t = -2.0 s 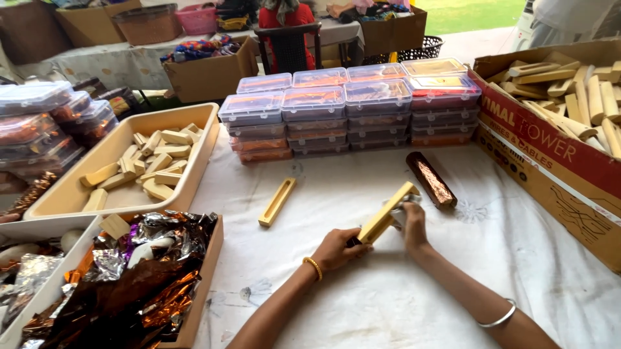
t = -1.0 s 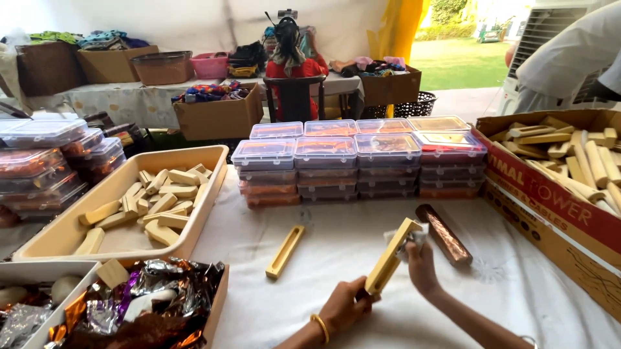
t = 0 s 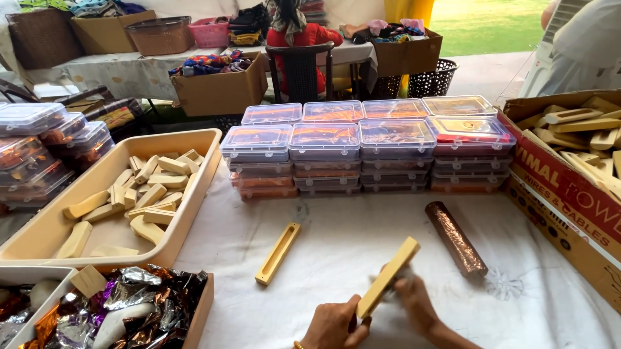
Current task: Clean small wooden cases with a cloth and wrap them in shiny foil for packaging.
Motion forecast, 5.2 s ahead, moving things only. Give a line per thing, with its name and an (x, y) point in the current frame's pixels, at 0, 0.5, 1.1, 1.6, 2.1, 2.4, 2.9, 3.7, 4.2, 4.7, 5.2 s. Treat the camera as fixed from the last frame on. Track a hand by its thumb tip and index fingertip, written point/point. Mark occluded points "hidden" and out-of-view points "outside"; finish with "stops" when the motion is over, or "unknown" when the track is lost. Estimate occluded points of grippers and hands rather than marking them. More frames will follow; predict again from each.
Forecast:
slotted wooden case: (387, 277) (392, 279) (359, 267) (392, 286) (397, 289) (360, 271) (352, 283) (366, 301) (386, 309) (386, 305) (384, 294)
white cloth: (396, 281) (388, 296) (371, 290) (404, 277) (412, 271) (378, 293) (379, 291) (364, 301) (374, 306) (377, 300) (385, 278)
left hand: (363, 319)/(358, 317) (368, 326)/(361, 314) (361, 319)/(355, 314) (377, 335)/(367, 334) (377, 335)/(368, 334) (372, 322)/(365, 320) (332, 298)/(304, 260) (357, 310)/(353, 283) (378, 328)/(372, 299) (376, 318)/(365, 288) (372, 317)/(359, 284)
right hand: (392, 278)/(383, 270) (386, 296)/(377, 292) (365, 298)/(367, 298) (406, 273)/(394, 271) (421, 261)/(405, 257) (376, 301)/(381, 305) (376, 301)/(376, 276) (373, 315)/(370, 307) (383, 308)/(376, 294) (386, 300)/(379, 290) (397, 284)/(389, 272)

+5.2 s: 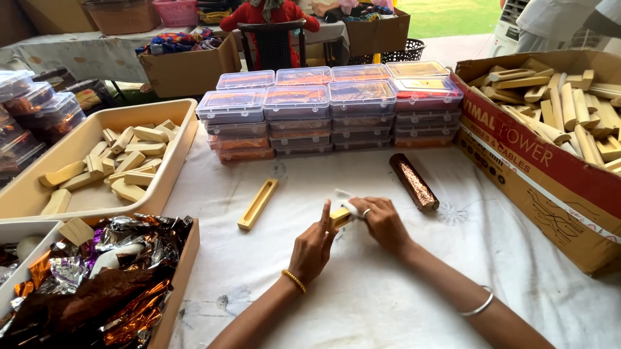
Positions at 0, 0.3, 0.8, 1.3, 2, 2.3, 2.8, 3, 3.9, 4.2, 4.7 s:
slotted wooden case: (347, 214) (347, 219) (347, 211) (342, 216) (346, 213) (346, 222) (354, 221) (353, 216) (357, 229) (344, 202) (361, 217)
white cloth: (349, 205) (340, 218) (330, 220) (359, 200) (368, 187) (370, 195) (374, 198) (372, 197) (379, 209) (358, 205) (374, 202)
left hand: (338, 230)/(325, 202) (340, 233)/(331, 205) (331, 231)/(320, 198) (329, 230)/(323, 201) (333, 229)/(335, 211) (337, 235)/(344, 215) (339, 233)/(340, 217) (335, 227)/(336, 219) (343, 241)/(343, 224) (331, 223)/(328, 215) (349, 240)/(342, 229)
right hand: (358, 209)/(352, 200) (346, 218)/(341, 209) (341, 224)/(331, 213) (376, 203)/(361, 192) (379, 194)/(371, 201) (378, 196)/(372, 205) (386, 196)/(372, 210) (376, 200)/(377, 196) (387, 195)/(375, 213) (363, 214)/(343, 215) (380, 203)/(372, 203)

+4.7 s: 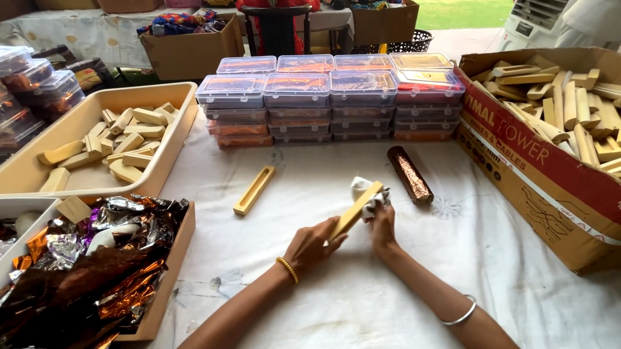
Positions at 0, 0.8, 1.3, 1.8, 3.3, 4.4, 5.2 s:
slotted wooden case: (355, 210) (354, 200) (337, 207) (341, 207) (332, 207) (340, 204) (347, 210)
white cloth: (370, 196) (365, 196) (352, 200) (356, 197) (332, 209) stops
left hand: (342, 232)/(336, 221) (338, 227)/(333, 217) (322, 210)/(319, 214) (330, 220)/(324, 214) (319, 215)/(314, 197) (319, 221)/(317, 202) (325, 226)/(318, 198)
right hand: (375, 197)/(368, 197) (363, 201)/(356, 202) (350, 206)/(352, 191) (361, 200)/(360, 186) (338, 211)/(329, 199) (329, 224)/(330, 198) (340, 219)/(330, 202)

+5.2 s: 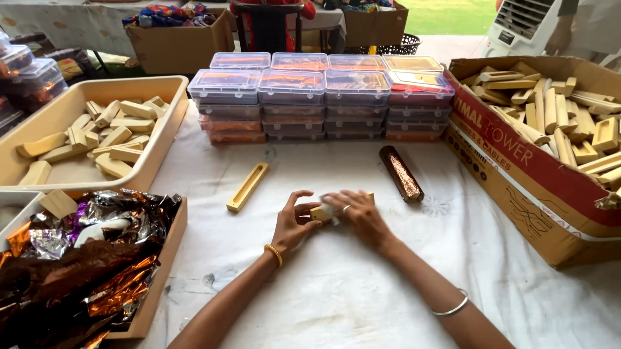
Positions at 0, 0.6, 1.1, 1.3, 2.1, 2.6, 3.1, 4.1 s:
white cloth: (330, 208) (340, 210) (333, 217) (334, 212) (333, 202) (350, 197) (343, 202) (336, 213)
left hand: (320, 222)/(312, 194) (311, 216)/(312, 200) (317, 223)/(310, 207) (309, 215)/(308, 201) (326, 216)/(319, 195) (324, 213)/(314, 183) (329, 219)/(324, 192) (323, 219)/(326, 214)
right hand: (335, 215)/(325, 198) (340, 211)/(334, 202) (336, 220)/(329, 208) (334, 220)/(328, 208) (336, 211)/(334, 200) (357, 203)/(354, 192) (348, 203)/(343, 193) (336, 216)/(330, 203)

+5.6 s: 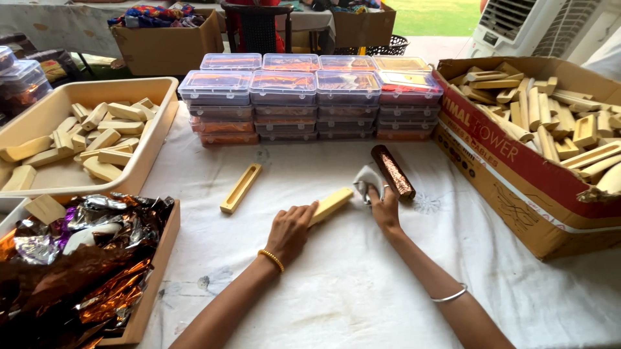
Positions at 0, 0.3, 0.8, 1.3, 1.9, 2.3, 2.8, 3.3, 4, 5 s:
slotted wooden case: (325, 208) (299, 187) (282, 176) (281, 168) (311, 172) (337, 188) (337, 187) (339, 184) (344, 190) (347, 188)
white cloth: (369, 183) (376, 193) (361, 185) (347, 179) (308, 175) (340, 177) (335, 200) (334, 201) (338, 202) (352, 188)
left hand: (314, 221)/(318, 204) (298, 206)/(290, 192) (281, 190)/(282, 185) (282, 181)/(281, 179) (312, 194)/(315, 192) (332, 211)/(330, 201) (326, 211)/(327, 204) (333, 215)/(328, 209) stops
right hand: (370, 186)/(369, 184) (403, 178)/(372, 176) (382, 171)/(372, 177) (355, 184)/(359, 176) (352, 173)/(338, 179) (347, 178)/(339, 177) (343, 189)/(337, 184) (342, 192)/(339, 190) (343, 191)/(339, 190) (363, 182)/(359, 181)

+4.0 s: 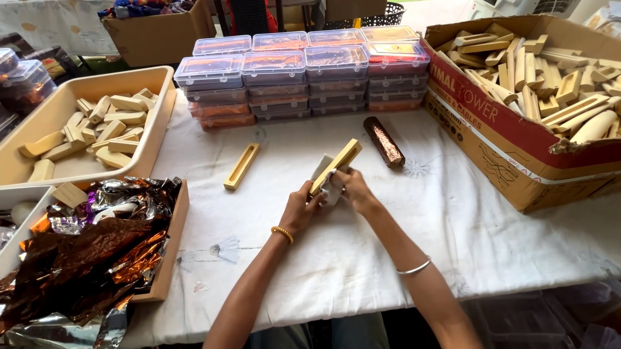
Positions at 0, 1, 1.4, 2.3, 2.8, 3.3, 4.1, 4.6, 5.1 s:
slotted wooden case: (335, 169) (337, 167) (338, 169) (332, 175) (346, 175) (347, 166) (315, 183) (310, 187) (313, 198)
white cloth: (331, 181) (344, 167) (341, 166) (349, 168) (350, 172) (335, 182) (324, 189) stops
left hand: (324, 194)/(320, 187) (323, 192)/(322, 190) (323, 190)/(322, 196) (314, 191)/(306, 192) (326, 194)/(329, 208) (327, 196)/(326, 209) (296, 181)/(295, 161) (295, 175)/(290, 169) (298, 184)/(299, 194)
right hand: (335, 170)/(332, 169) (354, 160)/(351, 160) (344, 166)/(341, 161) (370, 149)/(352, 155) (358, 149)/(353, 151) (328, 160)/(332, 166) (310, 187)/(322, 176) (318, 195)/(326, 179) (317, 188)/(325, 178)

